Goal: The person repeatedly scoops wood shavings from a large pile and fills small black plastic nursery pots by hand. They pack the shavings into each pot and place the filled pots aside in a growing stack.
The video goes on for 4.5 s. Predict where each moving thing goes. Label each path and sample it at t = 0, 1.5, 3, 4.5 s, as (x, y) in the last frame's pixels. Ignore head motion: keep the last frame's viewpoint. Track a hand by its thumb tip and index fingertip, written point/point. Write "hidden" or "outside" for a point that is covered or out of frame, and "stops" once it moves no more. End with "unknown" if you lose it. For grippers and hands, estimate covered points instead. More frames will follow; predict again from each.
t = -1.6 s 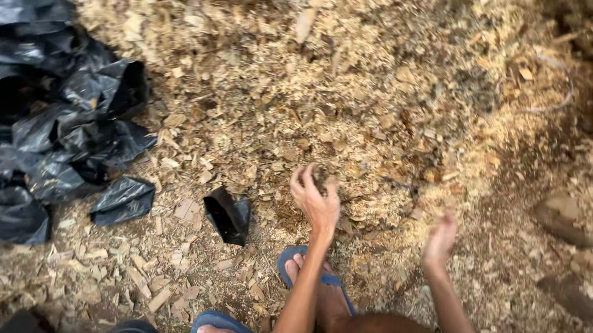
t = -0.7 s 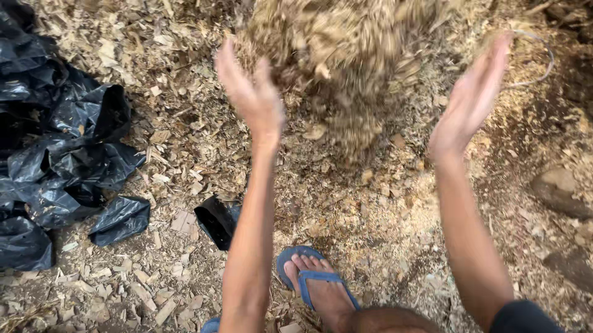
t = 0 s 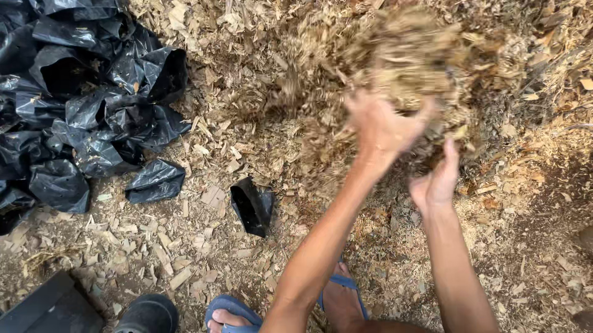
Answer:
black plastic nursery bag: (252, 207) (252, 207) (252, 207) (262, 194)
left hand: (433, 103)/(394, 86) (337, 192)/(294, 185) (407, 111)/(364, 63) (250, 204)/(236, 175)
right hand: (448, 139)/(429, 128) (473, 138)/(501, 110) (497, 98)/(532, 64) (305, 238)/(284, 231)

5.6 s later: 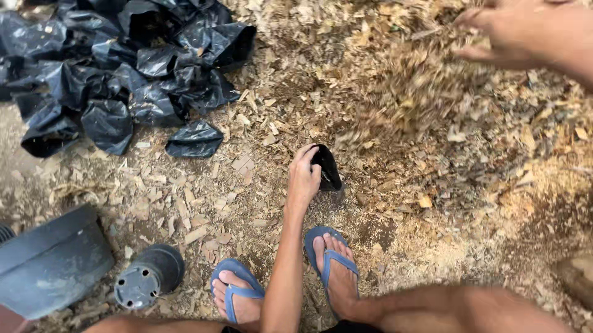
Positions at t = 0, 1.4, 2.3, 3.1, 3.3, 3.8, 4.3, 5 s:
black plastic nursery bag: (327, 173) (333, 175) (324, 181) (324, 181) (310, 176) (310, 170) (317, 180) (315, 176)
left hand: (313, 165)/(315, 148) (315, 177)/(316, 150) (317, 182)/(318, 168) (308, 176)/(295, 167) (302, 187)/(286, 173) (297, 180)/(290, 174) (306, 185)/(296, 179) (310, 186)/(298, 174)
right hand: (461, 53)/(468, 18) (398, 134)/(391, 107) (327, 179)/(325, 177) (344, 183)/(361, 186) (329, 181)/(327, 182) (315, 189)/(314, 186) (321, 185)/(321, 180) (319, 183)/(319, 181)

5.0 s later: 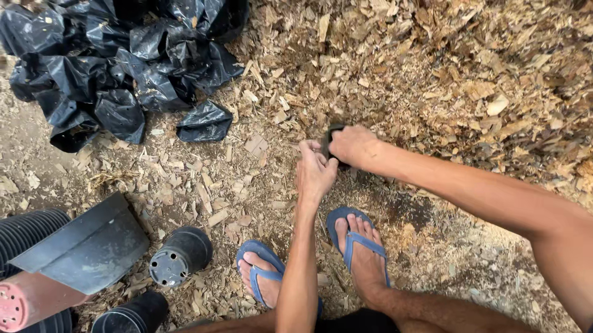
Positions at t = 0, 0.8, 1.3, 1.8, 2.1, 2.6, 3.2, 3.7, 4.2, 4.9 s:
black plastic nursery bag: (335, 148) (347, 147) (354, 146) (343, 144) (345, 146) (340, 151) (349, 155) (350, 153) (352, 150) (339, 150)
left hand: (330, 159)/(316, 146) (299, 185)/(308, 157) (347, 145)/(332, 147) (326, 154)/(326, 145) (329, 145)/(320, 129) (330, 163)/(313, 168) (335, 154)/(321, 154) (328, 156)/(321, 133) (324, 153)/(337, 141) (327, 143)/(321, 152)
right hand: (341, 154)/(342, 152) (406, 86)/(391, 73) (387, 96)/(384, 86) (355, 153)/(351, 151) (363, 146)/(365, 144) (340, 146)/(344, 113) (369, 151)/(397, 159) (396, 118)/(395, 95) (363, 125)/(353, 122) (351, 164)/(343, 157)

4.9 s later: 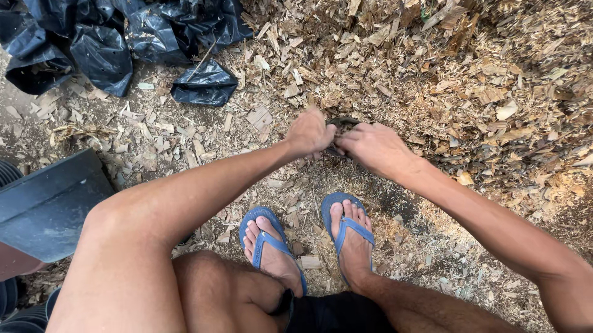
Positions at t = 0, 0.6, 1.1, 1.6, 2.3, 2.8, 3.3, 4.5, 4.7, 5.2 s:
black plastic nursery bag: (342, 135) (350, 152) (345, 147) (347, 148) (344, 146) (343, 152) (336, 148) (331, 145) stops
left hand: (329, 126)/(321, 135) (330, 152)/(318, 157) (327, 155)/(320, 148) (330, 153)/(308, 163) (327, 146)/(316, 156) (333, 137)/(314, 148) (326, 163)/(317, 177) (318, 158)/(313, 165) (317, 159)/(313, 165) (315, 149)/(313, 155)
right hand: (354, 151)/(347, 143) (369, 149)/(388, 157) (369, 145)/(380, 153) (399, 121)/(410, 87) (404, 93)/(401, 90) (357, 150)/(351, 142) (357, 141)/(368, 133) (350, 157)/(349, 145) (347, 157)/(341, 148) (350, 124)/(355, 112)

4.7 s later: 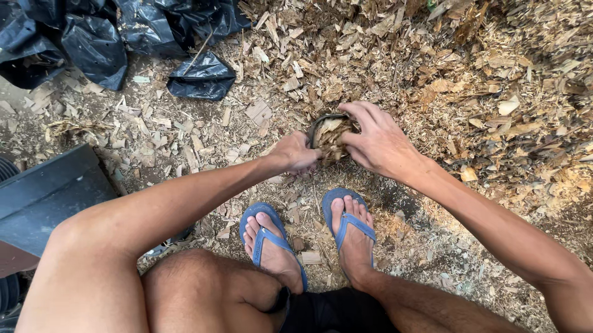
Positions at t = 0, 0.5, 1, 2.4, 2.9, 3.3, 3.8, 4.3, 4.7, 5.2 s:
black plastic nursery bag: (332, 135) (335, 137) (337, 137) (335, 133) (335, 133) (342, 133) (335, 133) (271, 132) (135, 111) (133, 117)
left hand: (318, 153)/(314, 160) (316, 143)/(314, 149) (311, 139)/(301, 150) (323, 142)/(308, 125) (324, 145)/(305, 135) (318, 131)/(308, 141) (313, 136)/(298, 147) (246, 123)/(251, 136) (117, 128)/(135, 130) (217, 132)/(220, 140)
right hand: (348, 152)/(343, 142) (352, 118)/(357, 105) (355, 142)/(377, 152) (352, 149)/(346, 132) (357, 140)/(358, 132) (369, 131)/(376, 138) (363, 132)/(368, 134) (321, 111)/(328, 127) (329, 101)/(328, 104) (359, 94)/(348, 92)

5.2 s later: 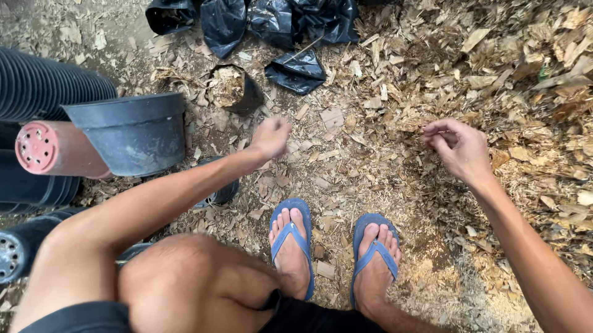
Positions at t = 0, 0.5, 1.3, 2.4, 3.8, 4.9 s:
black plastic nursery bag: (296, 71) (296, 71) (361, 93) (387, 158) (371, 161) (421, 165)
left hand: (288, 126)/(287, 134) (275, 60)/(281, 56) (340, 73)/(333, 79) (377, 146)/(386, 140) (348, 165)/(371, 154) (393, 169)/(419, 157)
right hand: (435, 138)/(424, 133) (454, 169)/(447, 165) (439, 150)/(435, 142) (414, 154)/(416, 153) (394, 174)/(399, 163) (494, 160)/(496, 115)

